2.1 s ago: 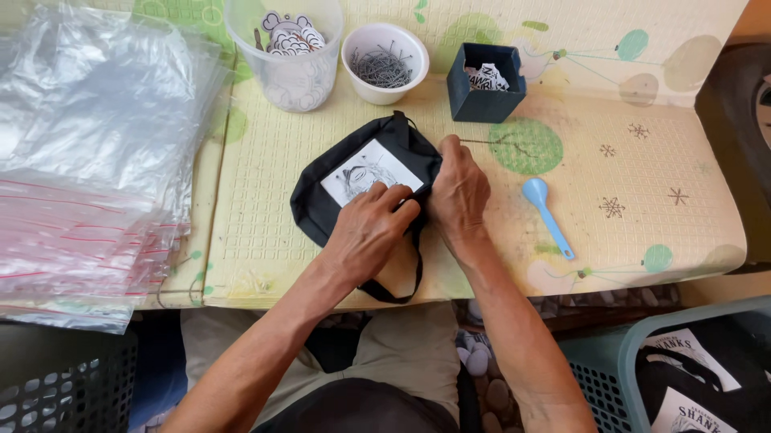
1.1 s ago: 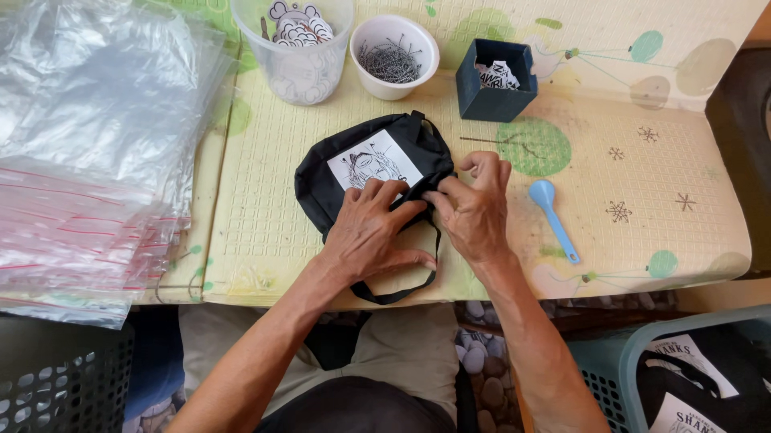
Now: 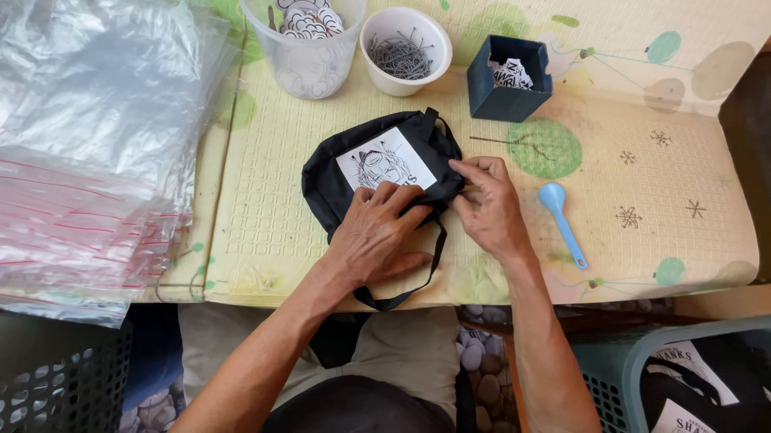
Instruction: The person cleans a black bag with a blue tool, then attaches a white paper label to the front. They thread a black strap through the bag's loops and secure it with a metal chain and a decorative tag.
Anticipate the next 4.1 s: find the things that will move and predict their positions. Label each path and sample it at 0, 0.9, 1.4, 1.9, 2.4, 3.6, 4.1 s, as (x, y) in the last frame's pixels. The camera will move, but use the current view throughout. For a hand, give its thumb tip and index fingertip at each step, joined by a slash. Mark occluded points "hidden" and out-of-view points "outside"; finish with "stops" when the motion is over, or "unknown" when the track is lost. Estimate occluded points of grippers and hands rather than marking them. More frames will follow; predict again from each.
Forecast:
left hand: (427, 258)/(425, 214) (396, 213)/(405, 220) (368, 207)/(367, 202) (344, 226)/(345, 216) (330, 201)/(335, 205) (363, 241)/(342, 217) (381, 228)/(374, 228)
right hand: (458, 197)/(449, 163) (459, 196)/(453, 174) (458, 182)/(466, 175) (356, 247)/(363, 245) (340, 232)/(343, 237) (415, 236)/(436, 235) (449, 215)/(463, 212)

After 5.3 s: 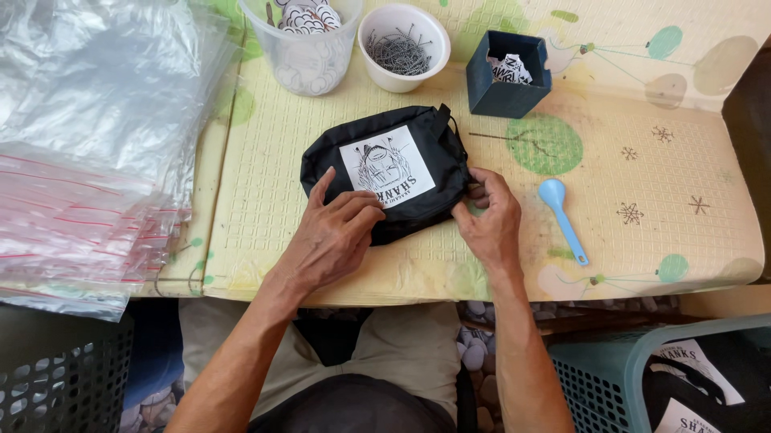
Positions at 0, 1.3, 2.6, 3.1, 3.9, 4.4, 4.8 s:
left hand: (372, 226)/(380, 222) (418, 208)/(404, 198) (422, 210)/(437, 186) (423, 225)/(417, 213) (434, 211)/(446, 206) (442, 205)/(443, 208) (436, 207)/(436, 207)
right hand: (457, 199)/(469, 172) (465, 189)/(475, 182) (405, 230)/(413, 236) (457, 207)/(465, 213) (465, 200)/(472, 202) stops

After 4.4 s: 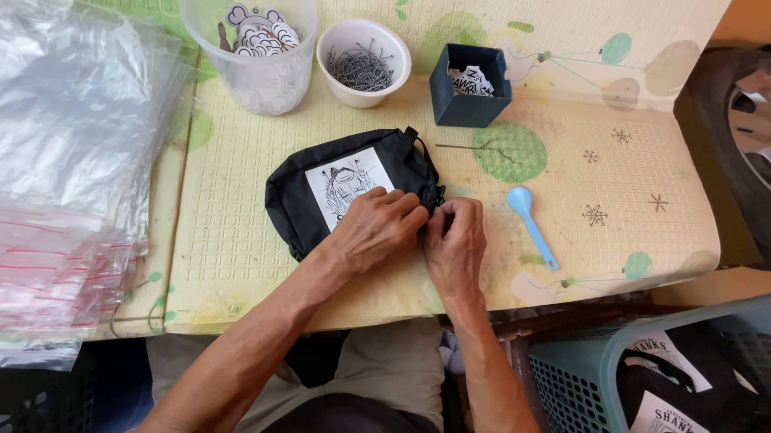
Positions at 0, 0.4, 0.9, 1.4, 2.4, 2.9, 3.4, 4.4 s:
blue plastic spoon: (530, 224) (530, 224) (530, 224) (530, 224) (528, 221) (445, 181) (462, 170) (500, 197)
left hand: (411, 220)/(412, 224) (405, 223)/(405, 222) (394, 224)/(401, 223) (402, 230)/(402, 234) (411, 203)/(372, 155) (405, 206)/(369, 155) stops
right hand: (441, 213)/(447, 215) (437, 217)/(445, 214) (429, 224)/(436, 219) (423, 227)/(427, 215) (519, 232)/(534, 217) (444, 183)/(433, 169) (460, 174)/(458, 156) (397, 120)/(394, 119)

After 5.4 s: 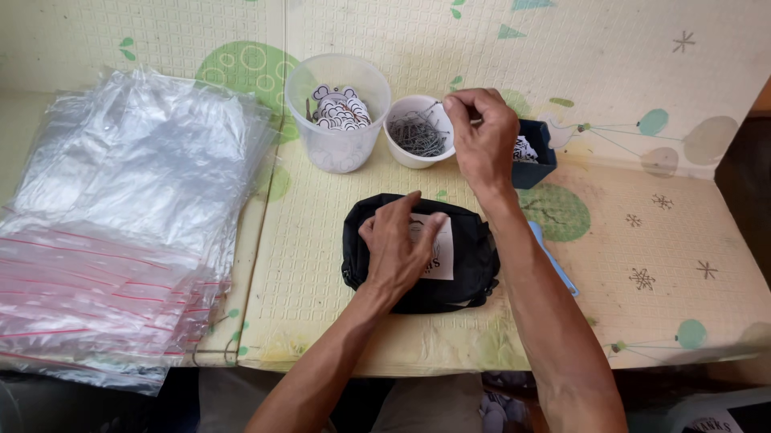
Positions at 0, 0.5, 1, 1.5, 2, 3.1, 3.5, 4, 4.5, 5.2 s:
short metal ball chain: (434, 108) (434, 225) (445, 216) (445, 224) (442, 224) (435, 226) (432, 228) (440, 234) (440, 234) (431, 224)
left hand: (444, 219)/(419, 194) (431, 215)/(424, 202) (428, 221)/(432, 214) (426, 225)/(429, 220) (422, 222)/(426, 217) (421, 221)/(426, 217) (420, 220)/(426, 216) (435, 233)/(438, 222) (438, 244)/(434, 223) (432, 229)/(420, 214)
right hand: (450, 100)/(445, 102) (446, 223)/(442, 226) (470, 218)/(463, 220) (471, 220)/(468, 225) (471, 218)/(463, 227) (444, 234)/(446, 230) (445, 235)/(448, 231) (445, 233)/(447, 231) (446, 232)/(449, 229) (454, 231)/(455, 236)

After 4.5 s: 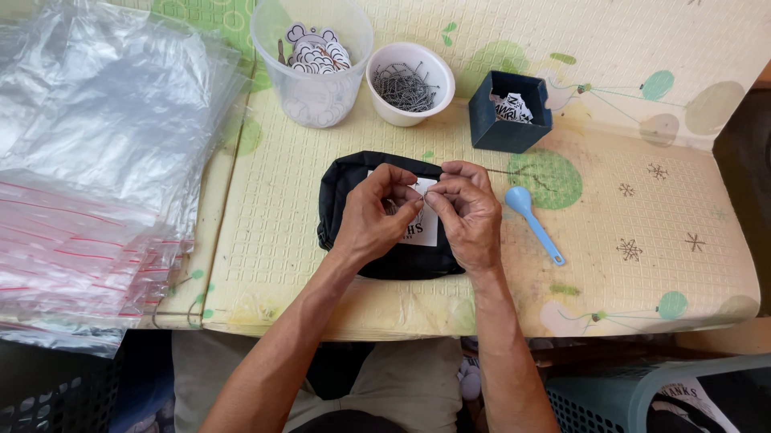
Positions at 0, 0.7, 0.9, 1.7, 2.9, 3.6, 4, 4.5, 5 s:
left hand: (419, 207)/(416, 184) (412, 189)/(402, 174) (409, 182)/(396, 173) (404, 182)/(394, 167) (421, 203)/(408, 182) (421, 202)/(408, 188) (419, 196)/(402, 184) stops

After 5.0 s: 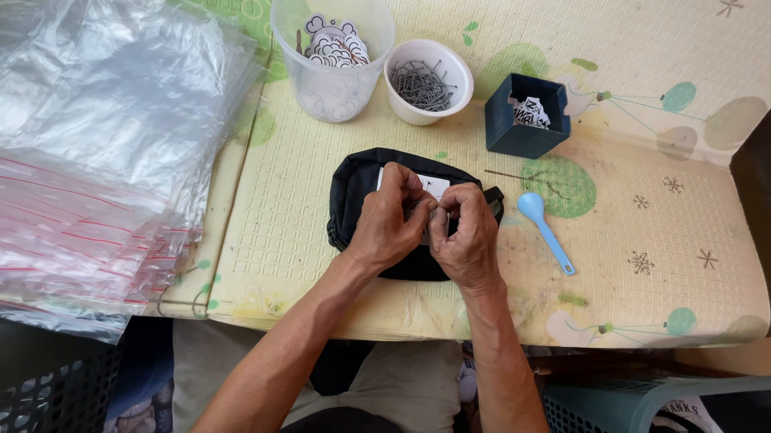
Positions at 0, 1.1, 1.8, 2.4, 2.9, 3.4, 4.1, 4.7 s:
short metal ball chain: (435, 204) (438, 200) (439, 200) (423, 177) hidden hidden hidden hidden
left hand: (430, 202)/(416, 188) (434, 201)/(417, 188) (435, 205)/(420, 197) (429, 185)/(410, 172) (419, 176)/(401, 175) (424, 180)/(408, 177) (424, 170)/(421, 156) (425, 193)/(433, 188)
right hand: (444, 205)/(445, 206) (447, 201)/(458, 201) (451, 204)/(457, 204) (445, 168)/(443, 173) (429, 64)/(436, 38) (466, 86)/(473, 70) (437, 194)/(443, 190) (449, 194)/(448, 197)

